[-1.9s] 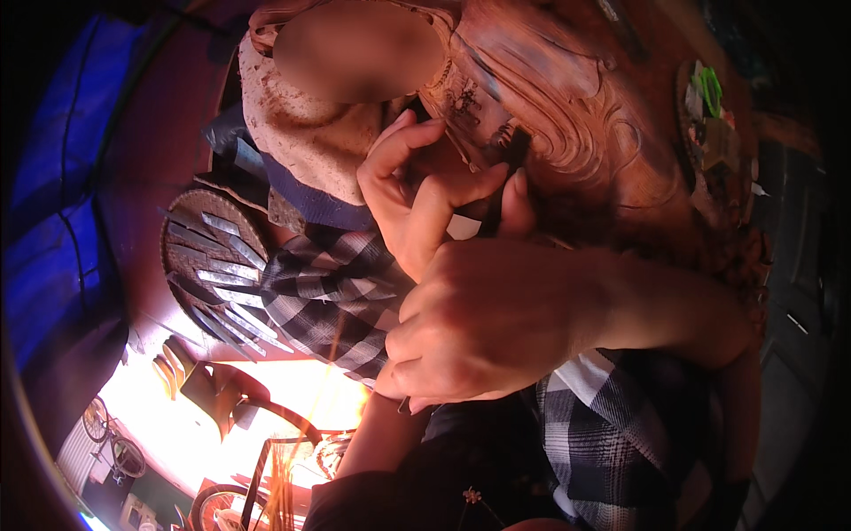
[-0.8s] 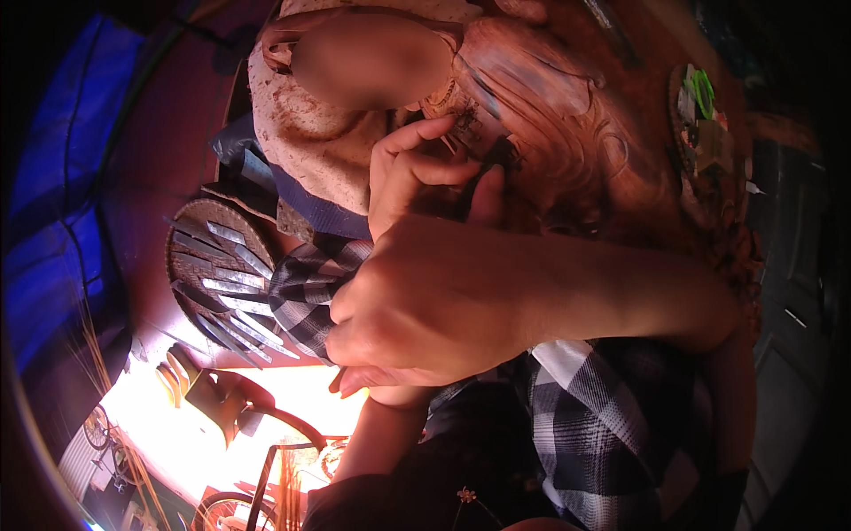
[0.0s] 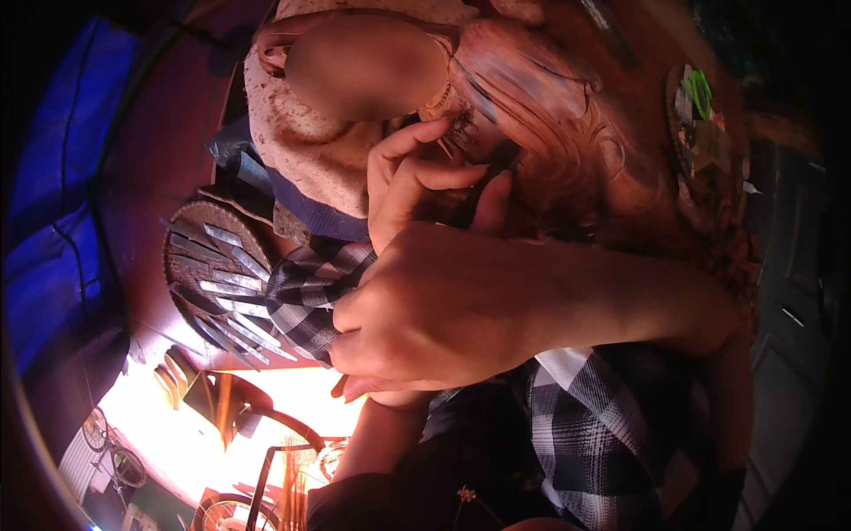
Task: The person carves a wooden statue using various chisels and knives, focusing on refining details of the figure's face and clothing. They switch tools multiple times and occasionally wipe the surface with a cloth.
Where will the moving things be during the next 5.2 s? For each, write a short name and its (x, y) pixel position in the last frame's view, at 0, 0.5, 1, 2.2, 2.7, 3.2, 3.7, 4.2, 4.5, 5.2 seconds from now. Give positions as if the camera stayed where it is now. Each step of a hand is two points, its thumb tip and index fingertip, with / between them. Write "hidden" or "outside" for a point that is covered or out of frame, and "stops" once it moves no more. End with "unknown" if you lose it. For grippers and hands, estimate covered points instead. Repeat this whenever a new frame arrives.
narrow steel carving blade: (476, 199) (472, 274) (611, 359) (656, 173) (661, 123) (568, 261) (594, 248) (597, 283) (597, 277) (598, 164)
left hand: (501, 177)/(482, 174) (507, 237)/(487, 230) (562, 339)/(542, 316) (604, 299)/(608, 263) (593, 293)/(602, 258) (586, 291)/(548, 259) (588, 298)/(575, 276) (590, 304)/(582, 288) (586, 302)/(574, 285) (567, 296)/(547, 276)
right hand: (386, 390)/(392, 350) (374, 402)/(371, 378) (611, 375)/(610, 328) (623, 138)/(640, 147) (575, 104)/(586, 103) (594, 281)/(580, 257) (592, 302)/(576, 274) (594, 325)/(590, 295) (589, 318)/(581, 291) (701, 156)/(663, 138)

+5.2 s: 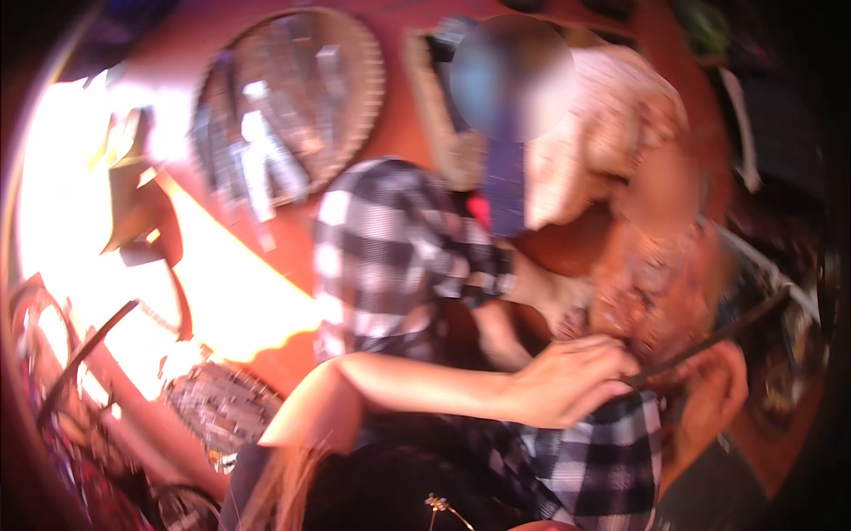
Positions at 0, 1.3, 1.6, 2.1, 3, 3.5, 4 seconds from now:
narrow steel carving blade: (705, 342) (364, 94) stops
wide flat steel carving knife: hidden hidden hidden hidden (738, 276) (732, 256) (731, 256)
left hand: (619, 390)/(620, 372) (267, 119)/(264, 120) (266, 65)/(261, 67) (277, 64)/(277, 68) (649, 410)/(702, 360) (671, 377)/(730, 319) (670, 376)/(730, 318)
right hand: (716, 368)/(703, 349) (578, 406)/(576, 390) (576, 409)/(574, 392) (616, 369)/(636, 335) (693, 266)/(697, 255) (683, 257)/(689, 248) (682, 259)/(688, 253)

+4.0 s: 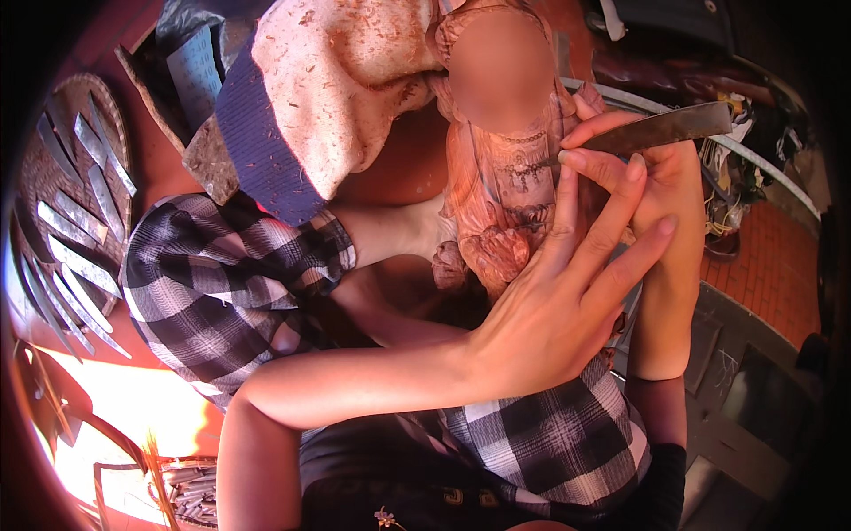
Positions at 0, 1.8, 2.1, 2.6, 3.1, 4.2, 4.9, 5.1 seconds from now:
wide flat steel carving knife: (641, 134) (634, 147) (644, 137) (642, 132) (634, 132) (645, 139) (644, 183) (645, 175)
left hand: (596, 297)/(662, 220) (589, 313)/(651, 216) (595, 307)/(654, 204) (597, 305)/(650, 205) (594, 307)/(648, 205) (594, 306)/(648, 211) (593, 318)/(643, 225) (590, 310)/(646, 217)
right hand: (566, 153)/(572, 142) (564, 165)/(564, 151) (566, 159)/(567, 146) (564, 158)/(563, 145) (564, 162)/(558, 146) (567, 148)/(573, 141) (570, 162)/(589, 162) (567, 156)/(595, 164)

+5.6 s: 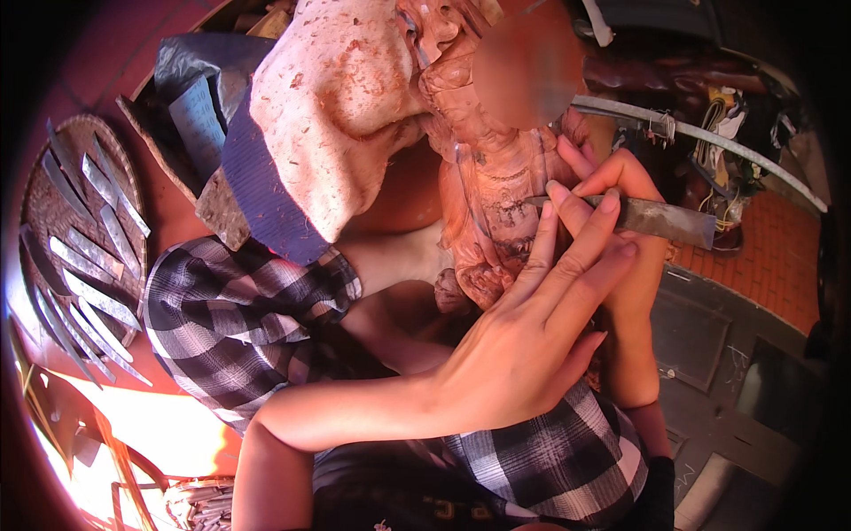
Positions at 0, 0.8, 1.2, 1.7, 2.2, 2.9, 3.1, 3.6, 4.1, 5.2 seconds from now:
wide flat steel carving knife: (628, 215) (630, 204) (623, 211) (627, 207) (631, 196) (629, 206) (635, 204) (644, 209) (638, 208) (615, 216)
left hand: (579, 332)/(620, 242) (577, 326)/(627, 233) (575, 330)/(622, 234) (579, 327)/(627, 232) (581, 322)/(631, 228) (575, 328)/(628, 237) (577, 325)/(631, 236) (586, 339)/(643, 266) (588, 339)/(643, 279) (576, 329)/(636, 265)
right hand: (557, 187)/(579, 193) (555, 183)/(583, 191) (551, 184)/(579, 192) (555, 183)/(581, 191) (560, 178)/(582, 182) (555, 186)/(583, 190) (555, 186)/(584, 188) (569, 197)/(594, 203) (565, 198)/(592, 204) (541, 191)/(564, 193)

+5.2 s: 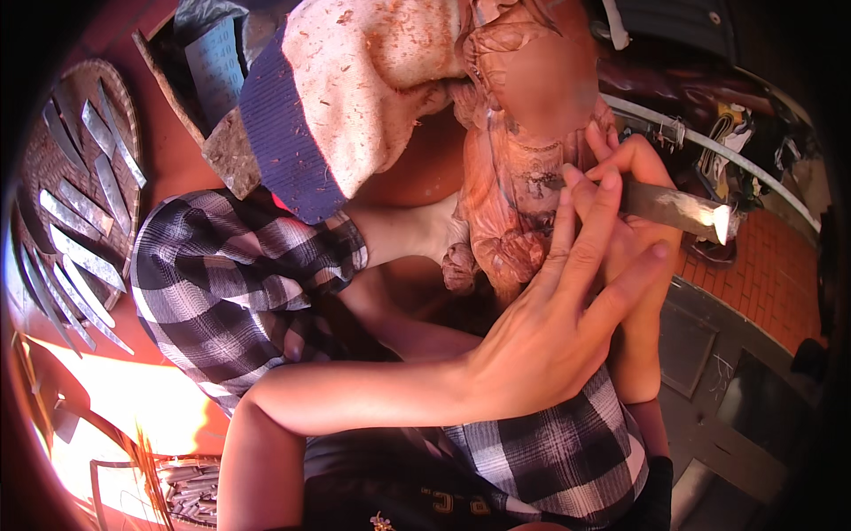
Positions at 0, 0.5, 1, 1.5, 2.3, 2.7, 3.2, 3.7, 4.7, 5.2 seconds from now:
wide flat steel carving knife: (644, 202) (656, 199) (646, 177) (634, 175) (632, 175) (637, 175) (637, 178) (636, 180) (630, 254) (614, 244)
left hand: (595, 312)/(664, 249) (594, 316)/(664, 246) (602, 312)/(660, 230) (602, 310)/(656, 224) (604, 308)/(658, 221) (608, 311)/(659, 222) (602, 313)/(652, 227) (604, 312)/(652, 231) (613, 374)/(662, 313) (613, 354)/(661, 278)
right hand: (571, 170)/(594, 175) (579, 168)/(605, 180) (566, 165)/(593, 172) (561, 168)/(590, 168) (564, 171)/(590, 169) (565, 167)/(589, 170) (572, 162)/(591, 172) (571, 160)/(593, 174) (565, 218)/(584, 211) (555, 201)/(570, 202)

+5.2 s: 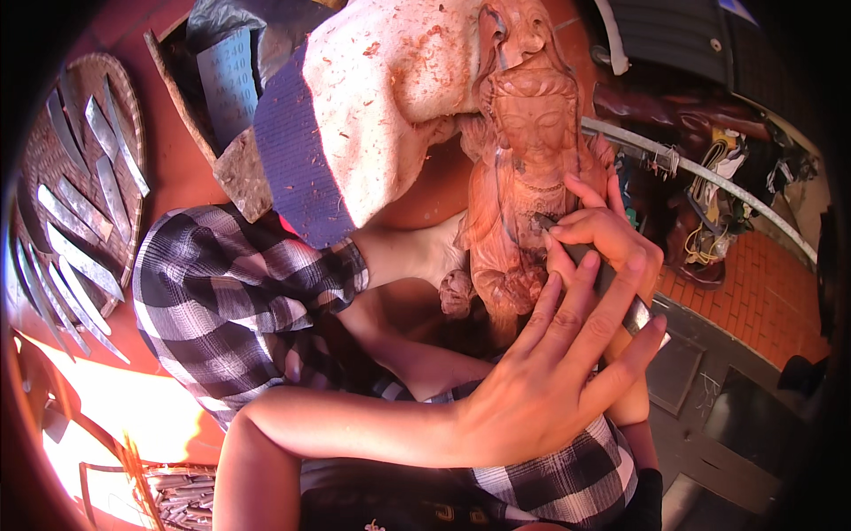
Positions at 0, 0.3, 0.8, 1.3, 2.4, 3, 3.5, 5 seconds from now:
wide flat steel carving knife: (606, 279) (605, 280) (609, 278) (622, 284) (626, 277) (678, 237) (601, 135) (538, 153)
left hand: (601, 379)/(648, 312) (596, 366)/(640, 287) (595, 368)/(635, 289) (595, 366)/(639, 291) (598, 362)/(640, 287) (601, 409)/(642, 375) (495, 199)/(499, 182) (517, 201)/(514, 189)
right hand: (554, 237)/(568, 239) (557, 231)/(571, 240) (559, 232)/(571, 236) (561, 231)/(570, 236) (562, 235)/(572, 236) (608, 234)/(597, 210) (553, 202)/(551, 187) (550, 201)/(580, 185)

